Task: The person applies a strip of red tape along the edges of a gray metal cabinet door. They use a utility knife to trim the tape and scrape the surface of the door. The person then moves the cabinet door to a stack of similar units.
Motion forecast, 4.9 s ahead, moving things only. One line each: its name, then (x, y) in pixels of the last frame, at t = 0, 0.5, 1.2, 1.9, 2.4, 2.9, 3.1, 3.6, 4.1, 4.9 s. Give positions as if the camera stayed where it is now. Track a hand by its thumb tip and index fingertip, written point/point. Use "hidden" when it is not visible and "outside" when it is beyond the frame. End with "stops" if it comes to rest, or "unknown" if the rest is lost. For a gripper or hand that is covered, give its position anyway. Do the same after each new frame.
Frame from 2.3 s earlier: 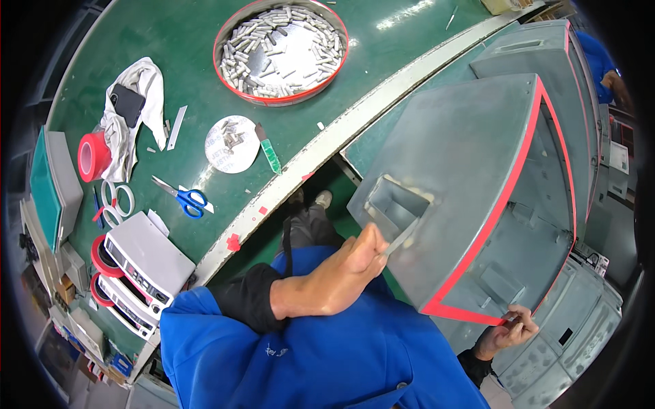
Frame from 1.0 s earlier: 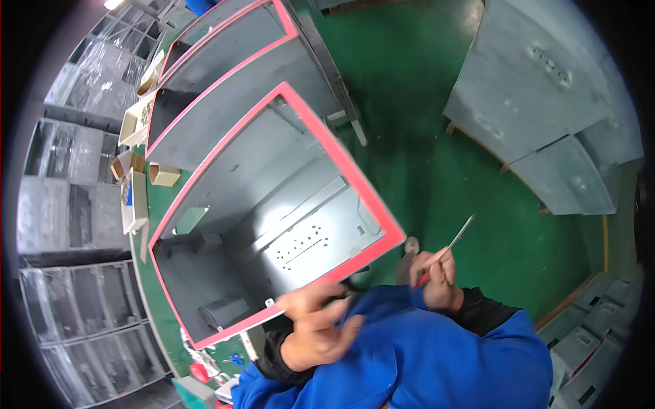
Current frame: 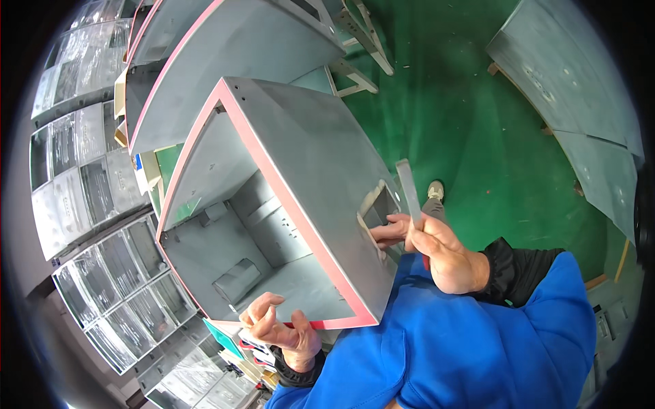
red-handled blade tool: (412, 204) (426, 201) (407, 230) (413, 234) (409, 241) (413, 246) (410, 240) (410, 244) (412, 222) (414, 209)
left hand: (291, 312)/(273, 312) (291, 320)/(273, 317) (299, 319)/(273, 323) (295, 334)/(270, 334) (295, 329)/(271, 329) (297, 337)/(269, 334) (296, 337)/(269, 333) (294, 329)/(270, 331) (297, 318)/(269, 322) (288, 321)/(270, 320)
right hand: (412, 230)/(411, 250) (438, 209)/(436, 212) (428, 225)/(431, 222) (435, 225)/(439, 219) (442, 235)/(436, 232) (448, 239)/(438, 238) (443, 238)/(433, 236) (440, 244)/(436, 239) (444, 227)/(433, 221) (445, 207)/(432, 206)

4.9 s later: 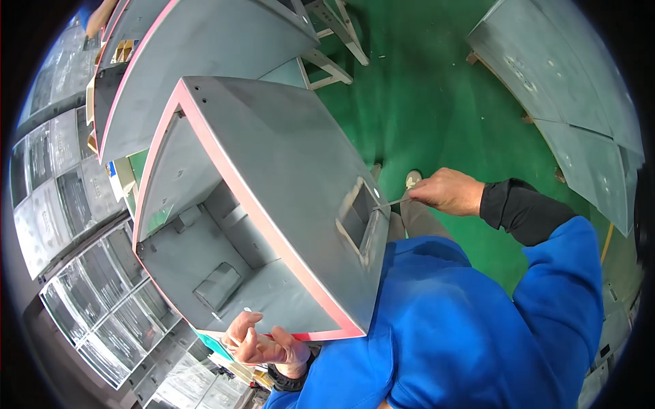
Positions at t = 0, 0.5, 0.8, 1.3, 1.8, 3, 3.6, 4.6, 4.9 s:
gray metal cabinet with red-taped edges: (261, 213) (261, 203) (259, 197) (253, 200) (254, 199) (251, 197) (248, 198) (248, 178) (248, 178)
red-handled blade tool: (394, 202) (395, 196) (396, 194) (368, 187) (367, 191) (377, 237) (392, 223) (254, 313) (258, 313)
left hand: (271, 329)/(253, 332) (282, 319)/(257, 321) (284, 315)/(262, 321) (280, 310)/(256, 309) (275, 308)/(255, 308) (275, 302)/(254, 305) (284, 299)/(260, 307) (294, 295)/(289, 280) (292, 286)/(292, 279)
right hand: (426, 199)/(413, 198) (422, 193)/(414, 189) (424, 195)/(416, 190) (389, 167)/(385, 162) (388, 167)/(372, 167) (409, 202)/(407, 200) (431, 206)/(413, 205) (280, 305)/(279, 292) (283, 312)/(277, 298)

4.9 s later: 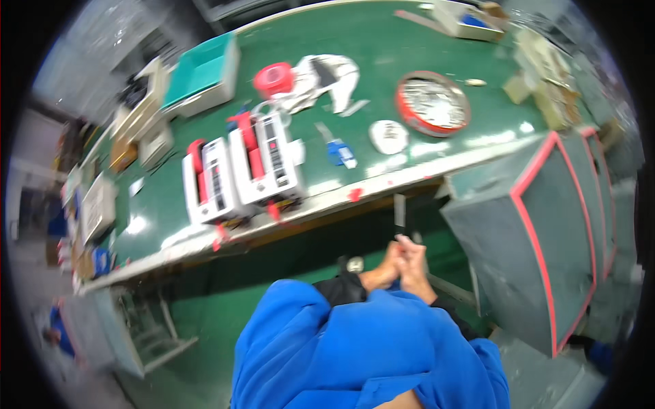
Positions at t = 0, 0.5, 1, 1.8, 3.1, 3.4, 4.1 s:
gray metal cabinet with red-taped edges: (524, 235) (524, 235) (524, 235) (512, 242) (552, 225) stops
red-handled blade tool: (400, 223) (355, 162) (353, 153) stops
left hand: (406, 252)/(405, 247) (367, 177)/(367, 179) (368, 163)/(354, 159) (445, 148)/(436, 149) (498, 254)/(492, 254) (494, 375)/(486, 378) (542, 341)/(540, 342)
right hand: (399, 258)/(403, 241) (449, 296)/(450, 294) (502, 349)/(501, 347) (480, 350)/(484, 352) (511, 343)/(508, 339) (493, 377)/(494, 375) outside

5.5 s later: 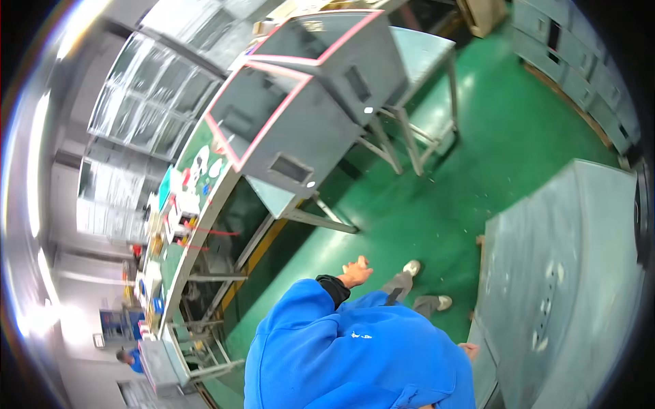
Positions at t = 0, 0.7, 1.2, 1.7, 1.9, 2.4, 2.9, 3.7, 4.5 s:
green-handled utility knife: hidden (216, 176) (216, 176) (224, 174) (227, 173) (246, 254) (340, 317) (522, 336) (534, 335)
left hand: (371, 271)/(364, 263) (280, 238)/(276, 236) (228, 213)/(226, 215) (235, 183)/(232, 186) (238, 183)/(235, 182) (278, 251)/(287, 257) (355, 277)/(356, 277) (370, 237)/(371, 238) (376, 233)/(377, 234)
right hand: (464, 346)/(465, 347) (416, 283)/(418, 284) (356, 241)/(357, 243) (325, 292)/(326, 293) (293, 278)/(293, 278) (284, 265)/(286, 261) (368, 313)/(367, 316) (526, 331)/(521, 331) (531, 337)/(527, 337)

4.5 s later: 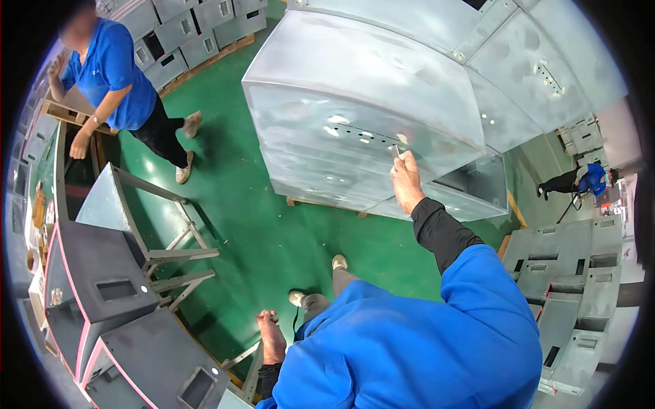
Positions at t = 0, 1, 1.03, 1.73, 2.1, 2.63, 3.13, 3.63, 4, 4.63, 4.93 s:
green-handled utility knife: (396, 155) (400, 155) (400, 156) (402, 161) (403, 156) (381, 189) (341, 224) (339, 204) stops
left hand: (265, 312)/(265, 311) (271, 313)/(271, 312) (273, 314)/(272, 313) (272, 319)/(271, 319) (276, 321)/(275, 320) (281, 318)/(278, 317) (294, 332)/(289, 333) (293, 333)/(288, 329) stops
right hand: (395, 157)/(395, 161) (405, 156)/(406, 161) (406, 155)/(409, 160) (409, 155)/(409, 156) (411, 150)/(409, 154) (392, 190)/(393, 195) (351, 225)/(353, 229) (346, 207)/(349, 210) (349, 206)/(353, 208) (346, 204)/(344, 207) (347, 205)/(349, 210)

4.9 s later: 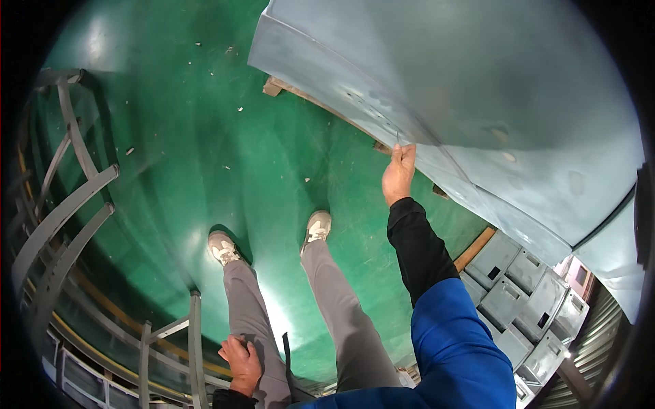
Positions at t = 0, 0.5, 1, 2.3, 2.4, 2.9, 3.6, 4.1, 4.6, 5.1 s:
green-handled utility knife: (397, 142) (401, 143) (398, 150) (368, 148) (367, 140) (373, 126) (372, 139) (371, 135) (359, 126) (360, 122)
right hand: (398, 145)/(398, 155) (402, 144)/(403, 149) (396, 146)/(393, 155) (373, 138)/(371, 146) (370, 134)/(370, 141) (370, 130)/(370, 138) (379, 134)/(374, 141) (376, 131)/(371, 137) (362, 121)/(358, 129) (362, 117)/(356, 123)

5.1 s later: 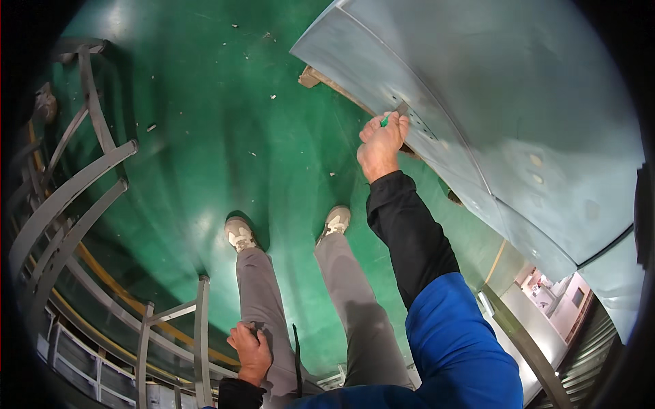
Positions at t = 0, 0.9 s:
green-handled utility knife: (392, 117) (350, 230)
left hand: (260, 336)/(252, 329) (263, 319)/(257, 312)
right hand: (394, 112)/(389, 117) (353, 240)/(349, 236)

